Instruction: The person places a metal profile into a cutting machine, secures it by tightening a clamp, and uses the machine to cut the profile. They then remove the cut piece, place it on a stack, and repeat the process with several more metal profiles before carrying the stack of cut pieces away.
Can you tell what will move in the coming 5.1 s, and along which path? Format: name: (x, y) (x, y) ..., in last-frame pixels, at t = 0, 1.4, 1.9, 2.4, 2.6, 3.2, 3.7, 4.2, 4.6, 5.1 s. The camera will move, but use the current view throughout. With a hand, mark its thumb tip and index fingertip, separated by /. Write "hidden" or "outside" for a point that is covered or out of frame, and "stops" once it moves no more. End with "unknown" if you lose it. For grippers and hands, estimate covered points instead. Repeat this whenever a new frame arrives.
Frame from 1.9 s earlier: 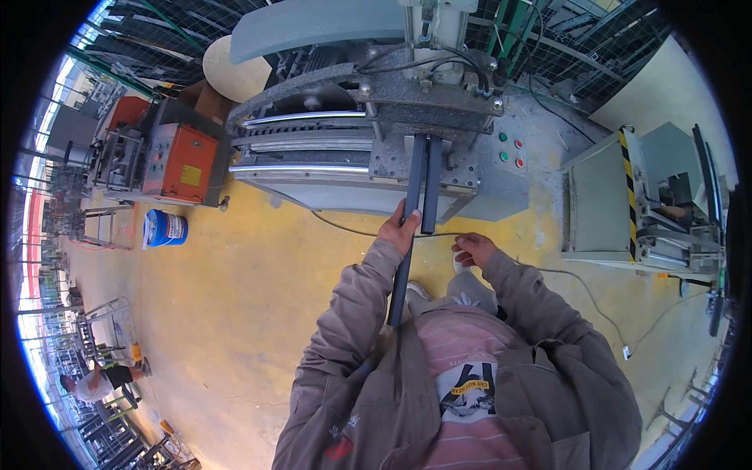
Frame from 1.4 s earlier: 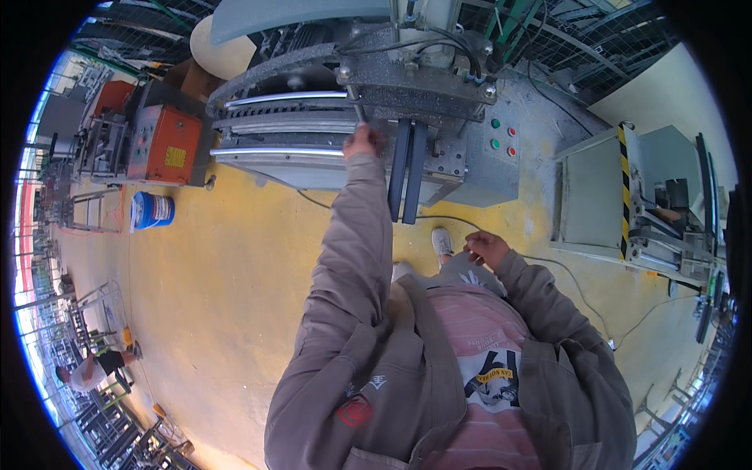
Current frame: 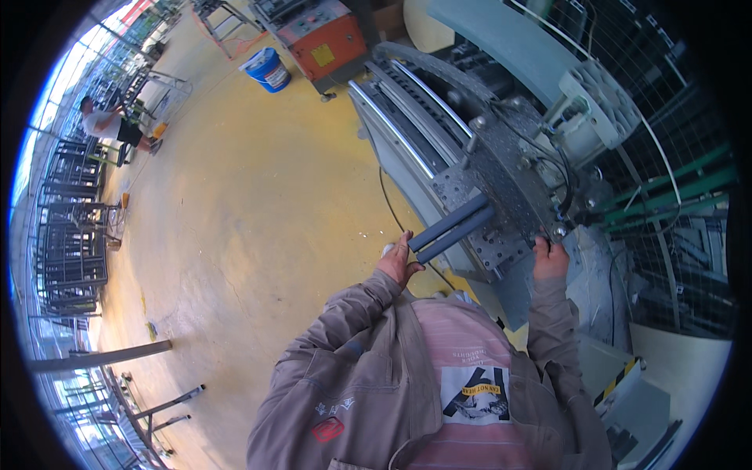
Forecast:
dark grey metal profile: (449, 222) (521, 198) (511, 183) (475, 136) (466, 127) (470, 238) (440, 234) (468, 227) (423, 266) (405, 282)
dark grey metal profile: (456, 235) (524, 214) (512, 198) (476, 148) (469, 140) (477, 256) (448, 249) (468, 246) (426, 275) (402, 295)
sliding saw carriage with clamp: (517, 188) (565, 178) (543, 158) (515, 109) (509, 101) (541, 231) (518, 264) stops
left hand: (414, 273)/(397, 234) (493, 247)/(477, 213) (485, 226)/(469, 197) (452, 176)/(435, 153) (446, 163)/(430, 146) (441, 273)/(434, 240) (413, 272)/(405, 236) (450, 232)/(444, 223) (367, 305)/(375, 284) (359, 289)/(385, 253)
right hand: (527, 238)/(532, 230) (534, 226)/(549, 225) (525, 202)/(540, 205) (541, 146)/(541, 152) (534, 136)/(536, 142) (540, 239)/(544, 237) (556, 235)/(573, 212) (466, 224)/(462, 234) (383, 282)/(396, 276) (413, 291)/(411, 260)

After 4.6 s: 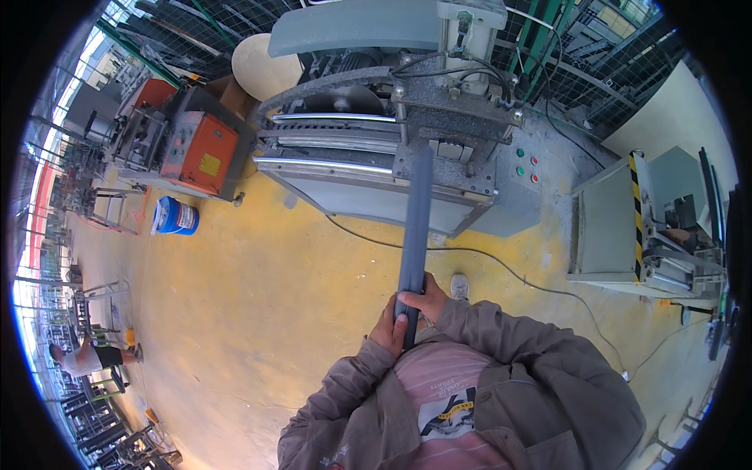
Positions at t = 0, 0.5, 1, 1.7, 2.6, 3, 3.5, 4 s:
dark grey metal profile: (412, 241) (410, 267) (417, 238) (402, 248) (428, 231) (419, 219) (429, 200) (430, 186)
dark grey metal profile: (419, 243) (415, 275) (428, 235) (431, 239) (448, 217) (438, 205) (445, 203) (446, 189)
left hand: (396, 311)/(388, 290) (379, 305)/(373, 258) (416, 254)/(416, 254) (386, 294)/(376, 269) (420, 267)/(406, 242) (414, 220)/(405, 206) (425, 178)/(411, 179) (441, 242)/(401, 229)
right hand: (392, 281)/(399, 269) (422, 265)/(397, 244) (422, 204)/(437, 198) (421, 205)/(428, 198) (430, 234)/(441, 226) (433, 213)/(436, 208) (526, 135)/(521, 124) (507, 70)/(501, 58)

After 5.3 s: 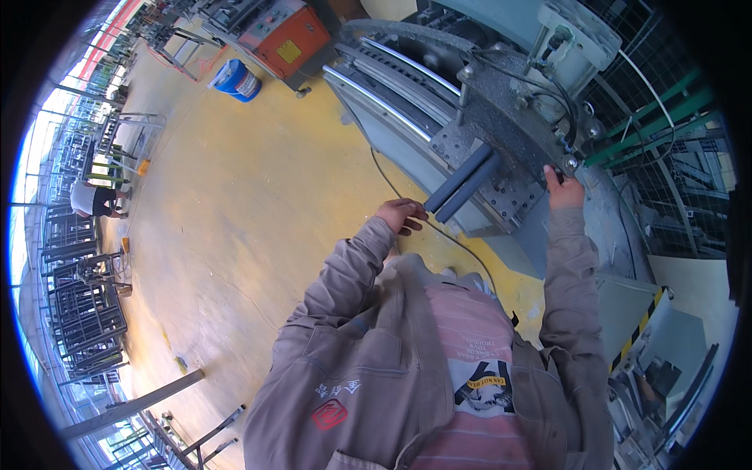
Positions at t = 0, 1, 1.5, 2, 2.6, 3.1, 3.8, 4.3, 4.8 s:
dark grey metal profile: (458, 177) (514, 172) (508, 174) (506, 159) (506, 159) (444, 121) (468, 183) (448, 184) (452, 171)
dark grey metal profile: (469, 188) (524, 182) (518, 185) (517, 168) (517, 168) (453, 131) (481, 196) (466, 199) (466, 199)
sliding saw carriage with clamp: (515, 129) (559, 131) (548, 130) (545, 116) (476, 62) (483, 67) (532, 137) (529, 157) (551, 204)
left hand: (408, 206)/(410, 199) (479, 200)/(477, 204) (474, 214)/(469, 207) (359, 219)/(355, 224) (356, 220)/(354, 220) (405, 157)/(412, 162) (434, 222)/(437, 228) (405, 215)/(410, 213) (454, 173)/(447, 167)
right hand: (542, 165)/(545, 168) (577, 174)/(582, 182) (571, 171)/(572, 179) (569, 155)/(573, 166) (523, 95)/(529, 108) (521, 106)/(529, 108) (556, 173)/(561, 174) (545, 182)/(551, 179) (551, 172)/(563, 165)

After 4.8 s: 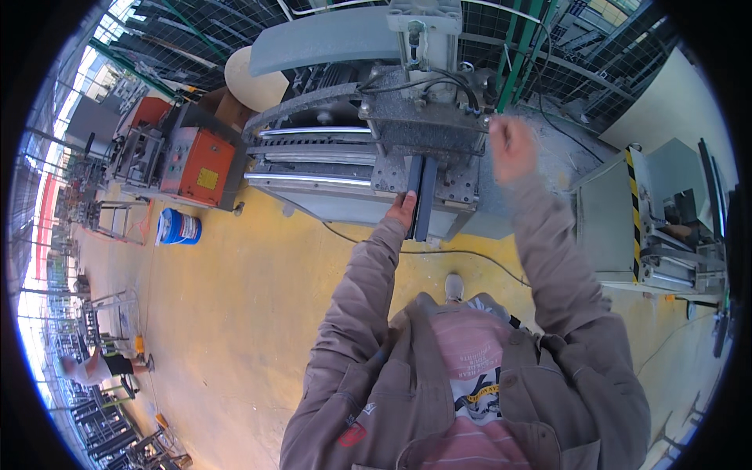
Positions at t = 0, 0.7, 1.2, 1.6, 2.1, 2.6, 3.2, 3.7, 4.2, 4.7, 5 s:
dark grey metal profile: (414, 194) (422, 246) (484, 234) (555, 282) (596, 260) (683, 226) (714, 192) hidden hidden hidden hidden
dark grey metal profile: (427, 197) (432, 254) (497, 236) (592, 314) (585, 270) (662, 214) (704, 188) (718, 204) (718, 204) hidden hidden
dark grey metal profile: hidden hidden (717, 202) (717, 202) (717, 202) (717, 202) (717, 202) (704, 186) (711, 173) (608, 302) (527, 345)
dark grey metal profile: hidden hidden hidden (713, 202) (713, 202) (713, 202) (713, 202) (707, 190) (719, 185) (621, 303) (544, 334)
left hand: (411, 191)/(406, 192) (398, 305)/(401, 287) (468, 273)/(466, 209) (498, 287)/(524, 227) (520, 259)/(545, 216) (621, 221)/(624, 207) (609, 197)/(606, 200) (604, 212)/(601, 217) (592, 232)/(594, 215) (541, 282)/(570, 274) (409, 355)/(411, 342)
right hand: (477, 132)/(484, 120) (403, 300)/(413, 273) (442, 296)/(479, 251) (609, 280)/(627, 269) (613, 295)/(613, 303) (565, 275)/(612, 245) (676, 197)/(698, 185) (644, 181)/(663, 161) (670, 179)/(683, 165) (622, 272)/(579, 275) (627, 259)/(581, 275)

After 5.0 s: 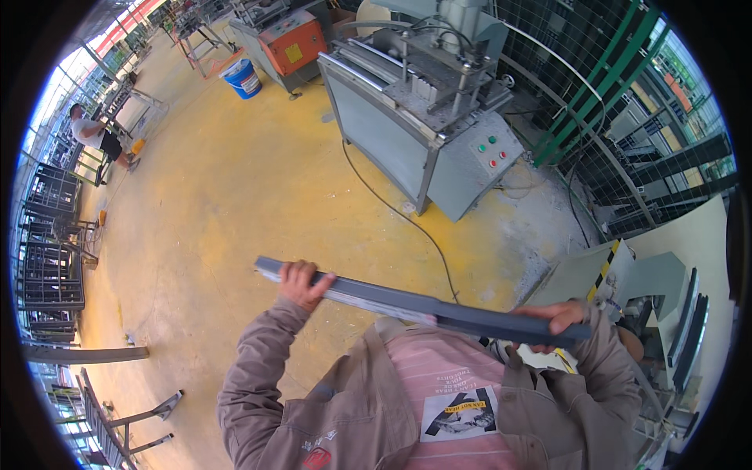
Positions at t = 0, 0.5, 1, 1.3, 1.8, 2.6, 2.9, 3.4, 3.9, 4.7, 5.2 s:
dark grey metal profile: (405, 308) (320, 217) (334, 198) (359, 197) (386, 200) (390, 203) (403, 207) (421, 200) (397, 188) (389, 192) (435, 185)
dark grey metal profile: (425, 307) (397, 193) (388, 192) (398, 192) (405, 196) (410, 187) (415, 192) (425, 179) (407, 190) (399, 197) (437, 177)
sliding saw carriage with clamp: (437, 65) (437, 65) (437, 65) (437, 65) (437, 65) (437, 65) (437, 65) (437, 65) (437, 65) (443, 119) (475, 130)
left hand: (312, 284)/(320, 267) (311, 231)/(305, 213) (324, 212)/(329, 196) (351, 210)/(360, 197) (383, 209)/(386, 195) (383, 209)/(387, 196) (417, 196)/(412, 186) (370, 217)/(373, 199) (370, 239)/(347, 201) (362, 242)/(336, 205) (418, 226)/(391, 199)
right hand: (548, 314)/(498, 310) (368, 224)/(363, 225) (343, 222)/(343, 222) (357, 225)/(362, 227) (372, 233)/(401, 227) (392, 211)/(418, 210) (394, 221)/(415, 229) (416, 214)/(427, 217) (516, 133)/(522, 120) (469, 183)/(475, 179) (500, 182)/(503, 181)

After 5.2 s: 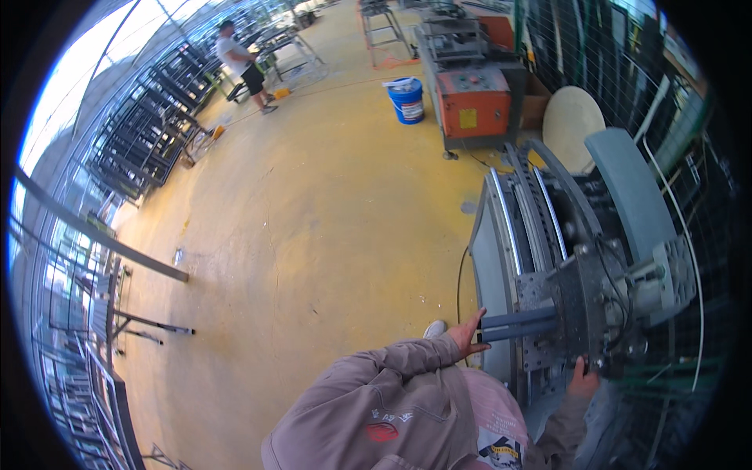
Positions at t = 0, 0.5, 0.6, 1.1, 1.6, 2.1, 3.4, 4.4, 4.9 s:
dark grey metal profile: (517, 318) (544, 320) (545, 320) (552, 314) (563, 306) (558, 248) (494, 319) (455, 267) (443, 351)
dark grey metal profile: (518, 331) (545, 332) (546, 332) (553, 328) (562, 319) (559, 261) (492, 332) (443, 268) (440, 355)
sliding saw carriage with clamp: (582, 305) (605, 309) (606, 309) (611, 306) (622, 301) (613, 245) (570, 423) stops
left hand: (478, 346)/(473, 306) (506, 350)/(506, 316) (507, 350)/(507, 317) (512, 341)/(511, 308) (521, 331)/(520, 298) (525, 272)/(517, 243) (468, 320)/(472, 294) (396, 371)/(418, 351) (418, 360)/(446, 340)
right hand: (571, 354)/(575, 352) (594, 359)/(596, 359) (595, 360)/(597, 361) (601, 353)/(601, 354) (609, 345)/(609, 351) (605, 280)/(606, 287) (582, 381)/(606, 364) (424, 339)/(473, 315) (458, 369)/(497, 361)

